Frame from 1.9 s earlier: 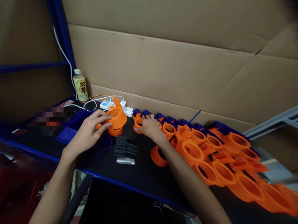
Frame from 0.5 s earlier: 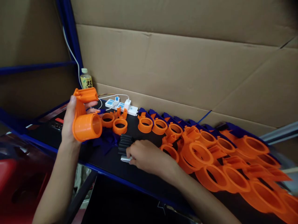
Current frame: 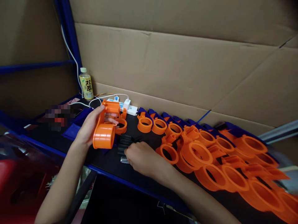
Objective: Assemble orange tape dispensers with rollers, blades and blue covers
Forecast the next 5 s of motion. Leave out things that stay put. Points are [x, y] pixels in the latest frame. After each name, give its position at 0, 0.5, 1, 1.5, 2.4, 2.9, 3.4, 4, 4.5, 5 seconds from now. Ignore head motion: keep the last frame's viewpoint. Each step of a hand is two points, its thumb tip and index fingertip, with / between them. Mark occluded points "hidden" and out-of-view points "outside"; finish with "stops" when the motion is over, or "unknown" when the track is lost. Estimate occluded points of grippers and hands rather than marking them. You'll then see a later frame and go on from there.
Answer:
orange tape dispenser frame: [106, 128] [114, 132] [128, 148] [128, 148] [94, 128] [96, 128] [96, 131] [115, 140] [101, 133] [96, 132]
silver metal blade: hidden [137, 132] [138, 118] [132, 118] hidden hidden hidden hidden hidden hidden
left hand: [105, 105]/[114, 107] [118, 112]/[120, 113] [136, 124]/[136, 123] [134, 123]/[134, 124] [95, 103]/[102, 106] [97, 104]/[103, 109] [99, 106]/[105, 112] [120, 113]/[124, 120] [103, 106]/[110, 109] [101, 106]/[108, 110]
right hand: [132, 156]/[131, 159] [143, 133]/[143, 135] [144, 119]/[140, 119] [138, 118]/[133, 116] [124, 144]/[122, 143] [111, 153]/[102, 149] [116, 155]/[112, 144] [134, 123]/[133, 110] [138, 132]/[137, 123] [137, 136]/[134, 131]

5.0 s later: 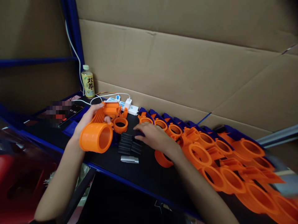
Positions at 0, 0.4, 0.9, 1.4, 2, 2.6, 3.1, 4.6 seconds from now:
orange tape dispenser frame: [98, 131] [109, 135] [129, 142] [119, 137] [116, 138] [122, 142] [126, 147] [121, 153]
small blue plastic clip: hidden hidden hidden [140, 113] [139, 114] [139, 115] [139, 119] [137, 122]
black roller: hidden [132, 138] [134, 116] [123, 112] [120, 112] [125, 115] [131, 118] [127, 119]
left hand: [104, 105]/[110, 108] [115, 111]/[117, 118] [131, 118]/[131, 118] [121, 110]/[126, 117] [118, 107]/[125, 115] [126, 112]/[128, 113] [133, 116]/[135, 116] [129, 124]/[130, 122]
right hand: [137, 136]/[135, 131] [133, 140]/[131, 136] [139, 117]/[136, 113] [142, 116]/[135, 110] [141, 130]/[137, 130] [143, 115]/[141, 113] [140, 111]/[137, 118] [136, 127]/[134, 116]

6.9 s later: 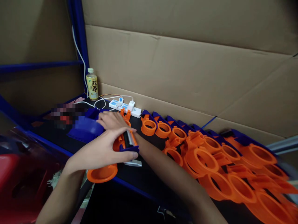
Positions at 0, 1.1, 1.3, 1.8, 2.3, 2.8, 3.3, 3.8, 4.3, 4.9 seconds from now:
orange tape dispenser frame: [104, 170] [116, 173] [125, 164] [119, 156] [125, 151] [127, 154] [127, 155] [127, 155] [129, 159] [130, 164]
silver metal blade: [130, 138] [151, 160] [155, 164] [155, 164] [155, 164] [151, 161] [148, 158] [154, 150] [163, 138] [151, 133]
small blue plastic clip: [129, 149] [142, 155] [145, 141] [140, 135] [136, 128] [139, 131] [139, 132] [140, 133] [144, 138] hidden
black roller: [126, 139] [141, 147] [141, 136] [137, 130] [133, 123] [134, 125] [135, 127] [136, 127] [139, 132] [143, 138]
blue plastic cover: hidden [167, 158] [182, 126] [169, 183] [171, 179] [168, 178] stops
left hand: [134, 153]/[138, 130] [150, 159]/[150, 145] [151, 146]/[148, 134] [133, 124]/[132, 119] [136, 124]/[131, 124] [137, 129]/[135, 129] [138, 129]/[137, 129] [139, 129]/[138, 130] [143, 134]/[140, 133] [148, 140]/[147, 139]
right hand: [100, 118]/[102, 118] [155, 139]/[150, 141] [163, 125]/[160, 126] [176, 174]/[170, 175] [178, 173]/[169, 167] [154, 160]/[151, 166] [151, 159]/[149, 159] [152, 157]/[152, 159] [164, 135]/[160, 134] [154, 130]/[148, 128]

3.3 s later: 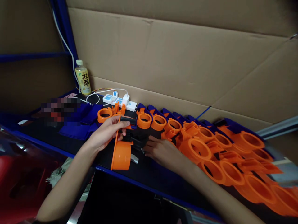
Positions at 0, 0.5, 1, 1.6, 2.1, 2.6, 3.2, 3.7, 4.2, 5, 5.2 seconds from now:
orange tape dispenser frame: [121, 149] [121, 149] [123, 153] [124, 157] [123, 158] [122, 158] [122, 151] [125, 157] [123, 158] [121, 160] [122, 165]
silver metal blade: [143, 151] [149, 142] [157, 130] [145, 125] [140, 128] [136, 127] [131, 118] [135, 124] [136, 125] [138, 125] [140, 128]
small blue plastic clip: [133, 126] [134, 126] [138, 131] hidden hidden hidden [136, 127] hidden hidden [140, 133] [139, 136]
black roller: [129, 121] [129, 121] [133, 126] [137, 131] [138, 133] [138, 133] [133, 122] [134, 129] stops
blue plastic cover: [159, 171] [159, 171] [159, 171] [159, 171] [159, 171] [159, 171] [159, 171] [159, 171] [159, 167] [162, 160] [153, 147]
left hand: [132, 122]/[131, 122] [132, 123]/[132, 123] [137, 127]/[135, 126] [142, 133]/[142, 132] [144, 140]/[143, 136] [143, 136]/[142, 134] [135, 121]/[131, 122] [147, 139]/[137, 123] unknown
right hand: [147, 151]/[145, 152] [148, 149]/[148, 151] [159, 127]/[155, 126] [148, 123]/[142, 121] [141, 131]/[143, 131] [140, 128]/[139, 130] [143, 120]/[139, 115] [144, 130]/[142, 126] [162, 179]/[158, 170] [151, 164]/[154, 140] [150, 152]/[150, 135]

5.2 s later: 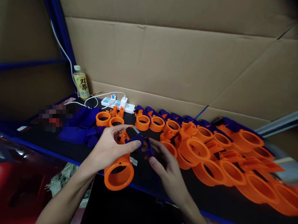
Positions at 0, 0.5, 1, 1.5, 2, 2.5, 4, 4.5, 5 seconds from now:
orange tape dispenser frame: [119, 168] [124, 165] [121, 167] [124, 167] [125, 167] [124, 170] [133, 116] [129, 115] [129, 114]
orange tape dispenser frame: [117, 119] [117, 119] [117, 119] [117, 119] [117, 119] [117, 119] [117, 118] [105, 113] [107, 115]
silver metal blade: [136, 130] [135, 126] [136, 127] [137, 129] [140, 133] [141, 139] hidden hidden hidden
small blue plastic clip: [136, 138] [135, 134] [133, 134] [137, 137] [135, 146] [134, 152] hidden hidden hidden
black roller: [131, 133] [131, 129] [129, 129] [132, 131] [134, 135] [135, 139] hidden hidden hidden
blue plastic cover: [149, 149] [141, 142] [144, 146] [142, 145] [141, 150] [139, 157] [132, 102] [129, 101] [129, 100]
left hand: [141, 140]/[139, 127] [140, 137]/[140, 124] [138, 137]/[139, 124] [141, 140]/[141, 126] [144, 157]/[144, 128] [144, 166]/[149, 134] [120, 123]/[121, 127] [107, 117]/[109, 118] [110, 119]/[112, 121]
right hand: [148, 154]/[147, 137] [139, 150]/[139, 133] [142, 151]/[143, 133] [139, 152]/[138, 133] [144, 142]/[139, 140] [143, 144]/[142, 144] [130, 120]/[138, 108] [125, 119]/[133, 111] [125, 119]/[132, 112]

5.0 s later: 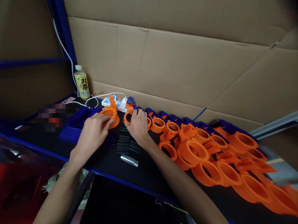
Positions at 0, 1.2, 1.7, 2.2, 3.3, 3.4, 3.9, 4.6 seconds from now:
orange tape dispenser frame: [130, 115] [141, 106] [155, 108] [149, 106] [154, 108] [155, 109] [148, 116] [129, 122]
orange tape dispenser frame: [109, 116] [119, 112] [122, 116] [120, 119] [128, 111] [128, 111] [116, 113] [109, 116]
blue plastic cover: [131, 101] [146, 92] [163, 89] [154, 92] [159, 90] [159, 90] [149, 99] [128, 111]
left hand: [112, 120]/[114, 122] [118, 124]/[125, 118] [116, 126]/[126, 123] [109, 125]/[122, 126] [131, 121]/[131, 123] [129, 121]/[129, 123] [118, 125]/[120, 124] [114, 130]/[117, 126]
right hand: [126, 120]/[133, 113] [138, 109]/[147, 101] [152, 112]/[163, 101] [146, 109]/[155, 101] [150, 114]/[160, 102] [151, 114]/[160, 102] [143, 118]/[151, 108] [123, 125]/[131, 117]

